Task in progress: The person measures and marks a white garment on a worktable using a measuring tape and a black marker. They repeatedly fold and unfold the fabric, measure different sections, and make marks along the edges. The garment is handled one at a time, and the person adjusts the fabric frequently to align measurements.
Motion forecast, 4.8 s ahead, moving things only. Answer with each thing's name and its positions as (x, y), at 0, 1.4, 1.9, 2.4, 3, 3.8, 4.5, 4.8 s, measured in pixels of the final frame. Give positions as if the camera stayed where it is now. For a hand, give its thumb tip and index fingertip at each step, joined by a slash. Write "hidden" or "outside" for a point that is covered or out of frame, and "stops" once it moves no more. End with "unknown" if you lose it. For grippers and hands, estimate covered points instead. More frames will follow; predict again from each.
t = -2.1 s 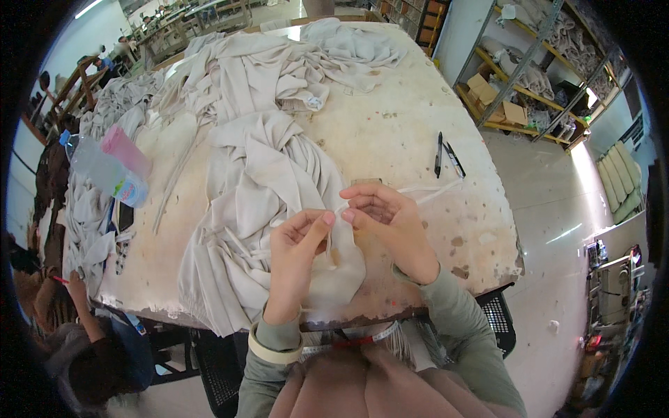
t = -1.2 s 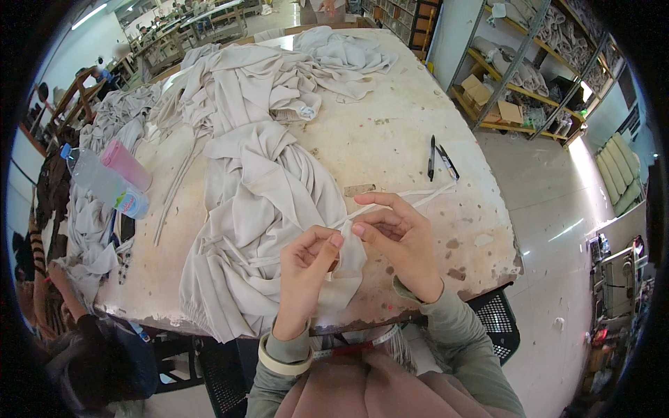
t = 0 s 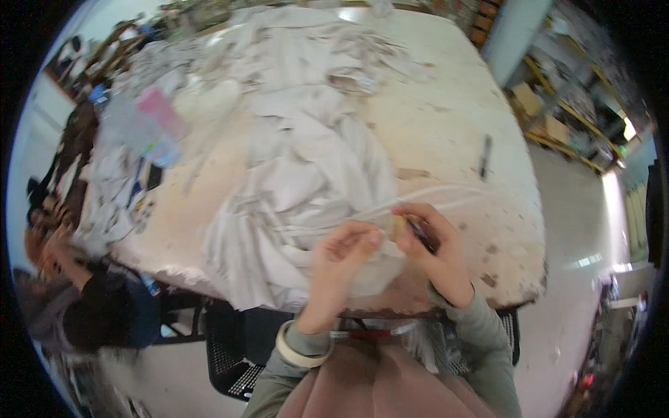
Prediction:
black thread snips: (421, 234) (413, 222) (399, 239) (392, 240) (403, 241) (396, 241) (396, 246) (385, 247)
left hand: (376, 236)/(382, 232) (365, 235)/(371, 235) (357, 230)/(369, 236) (362, 234)/(367, 235) (358, 235)/(369, 235) (353, 231)/(369, 234) (362, 247)/(363, 244) (362, 243)/(364, 239)
right hand: (404, 230)/(399, 205) (396, 230)/(392, 211) (387, 248)/(386, 213) (394, 248)/(387, 218) (388, 252)/(385, 215) (389, 252)/(385, 218) (378, 259)/(375, 226) (388, 258)/(381, 230)

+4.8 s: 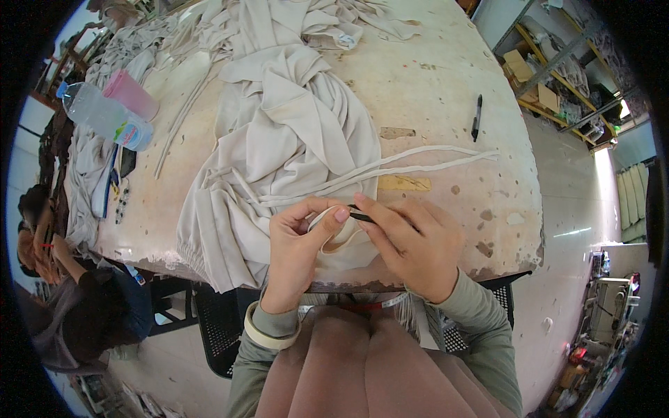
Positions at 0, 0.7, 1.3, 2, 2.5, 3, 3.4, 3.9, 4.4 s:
white garment with drawstrings: (282, 165) (283, 168) (284, 170) (287, 169) (285, 168) (288, 168) (292, 169) (283, 179) (289, 181)
black thread snips: (368, 217) (390, 217) (377, 219) (383, 218) (401, 203) (415, 194) (408, 210) (533, 169) (510, 136)
masking tape roll: (272, 334) (279, 338) (282, 339) (283, 339) (290, 342) (293, 343) (295, 343) (242, 354) (241, 351)
left hand: (343, 212)/(345, 207) (330, 212)/(347, 209) (332, 207)/(351, 213) (342, 215)/(348, 209) (359, 217)/(357, 210) (368, 221)/(364, 217) (367, 219)/(368, 215) (290, 264)/(287, 254) (228, 229)/(201, 211)
right hand: (374, 228)/(364, 197) (374, 227)/(370, 190) (374, 227)/(367, 192) (364, 229)/(362, 196) (374, 207)/(375, 198) (384, 191)/(379, 198) (382, 205)/(380, 201) (519, 158)/(520, 163) (500, 136)/(509, 124)

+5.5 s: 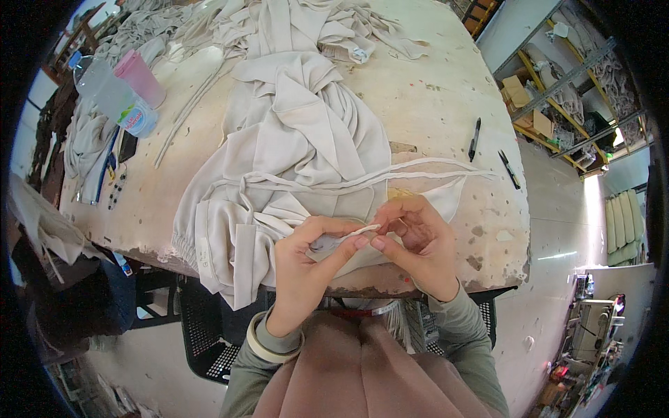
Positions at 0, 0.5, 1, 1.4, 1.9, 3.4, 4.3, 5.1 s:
masking tape roll: (274, 347) (278, 348) (282, 342) (276, 342) (266, 310) (281, 253) (316, 215) (322, 193)
left hand: (360, 243)/(358, 227) (356, 239)/(355, 228) (348, 251)/(355, 235) (336, 206)/(323, 184) (393, 157)/(425, 132) (292, 279)/(295, 275) (335, 241)/(356, 215) (382, 223)/(377, 212)
right hand: (377, 240)/(379, 214) (376, 232)/(371, 221) (377, 234)/(367, 227) (404, 191)/(408, 184) (276, 352)/(270, 263) (320, 276)/(327, 266) (385, 177)/(396, 170) (393, 207)/(396, 199)

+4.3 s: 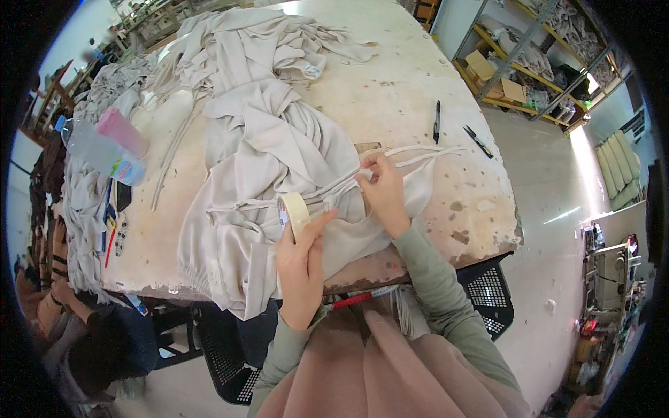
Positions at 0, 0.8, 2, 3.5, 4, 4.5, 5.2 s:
white garment with drawstrings: (274, 188) (258, 194) (267, 206) (290, 206) (301, 200) (320, 207) (300, 212)
masking tape roll: (294, 217) (294, 197) (231, 267) (261, 373) (268, 352) (256, 352) (203, 312)
left hand: (315, 237)/(328, 210) (350, 212)/(345, 204) (261, 242)/(231, 220) (264, 256)/(255, 238) (294, 237)/(283, 210) (224, 242)/(214, 233) (216, 157)/(208, 125)
right hand: (356, 173)/(365, 165) (358, 196)/(361, 189) (307, 266)/(309, 248) (420, 185)/(428, 164) (410, 176)/(423, 158) (442, 170)/(448, 158) (351, 153)/(351, 145)

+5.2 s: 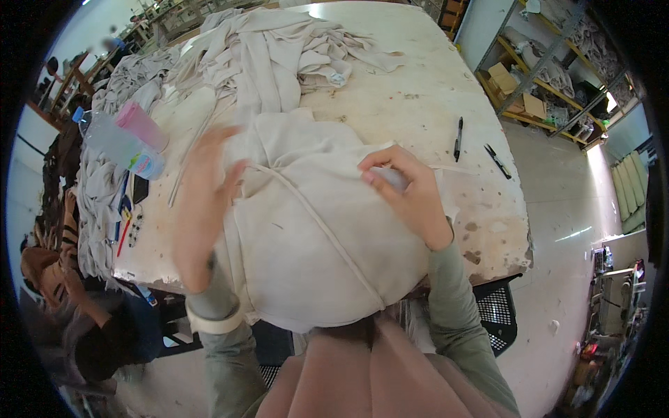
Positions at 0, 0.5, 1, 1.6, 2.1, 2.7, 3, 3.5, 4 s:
white garment with drawstrings: (319, 230) (338, 245) (331, 226) (323, 239) (339, 240) (339, 200) (331, 196) (323, 210) (314, 211)
masking tape roll: (216, 319) (188, 266) (196, 313) (275, 351) (276, 326) (260, 243) (250, 257) (221, 304) (263, 324)
left hand: (238, 168)/(231, 135) (331, 197)/(326, 179) (234, 211)/(238, 189) (233, 217)/(238, 210) (271, 183)/(253, 172) (301, 173)/(299, 183) (258, 166)/(261, 173) (187, 165)/(189, 165) (324, 240)/(321, 232)
right hand: (373, 174)/(374, 166) (430, 227)/(435, 205) (431, 225)/(433, 221) (413, 239)/(417, 234) (397, 223)/(399, 219) (400, 187)/(403, 191) (403, 193)/(406, 194) (399, 197)/(402, 201) (375, 236)/(373, 218)

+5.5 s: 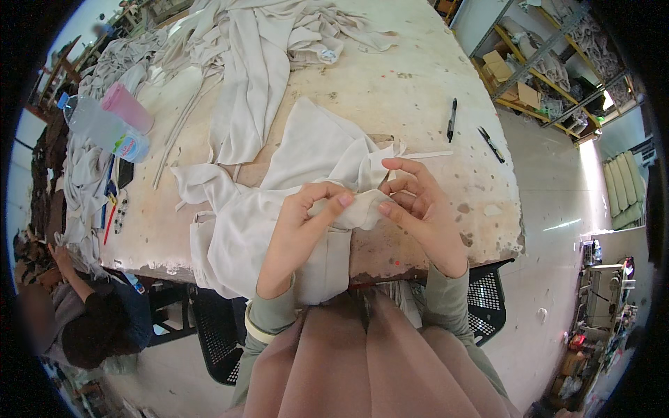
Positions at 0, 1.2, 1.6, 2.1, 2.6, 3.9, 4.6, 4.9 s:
white garment with drawstrings: (282, 204) (303, 201) (300, 209) (319, 196) (309, 37) (312, 131) (312, 170) (319, 179)
masking tape roll: (263, 330) (260, 331) (258, 341) (217, 368) (108, 246) (137, 275) (196, 342) (167, 314)
left hand: (347, 199)/(350, 200) (351, 401)/(384, 400) (343, 400)/(369, 392) (264, 268)/(257, 249) unknown
right hand: (381, 207)/(385, 163) (456, 123)/(456, 115) (401, 170)/(395, 164) (546, 81)/(546, 74) unknown

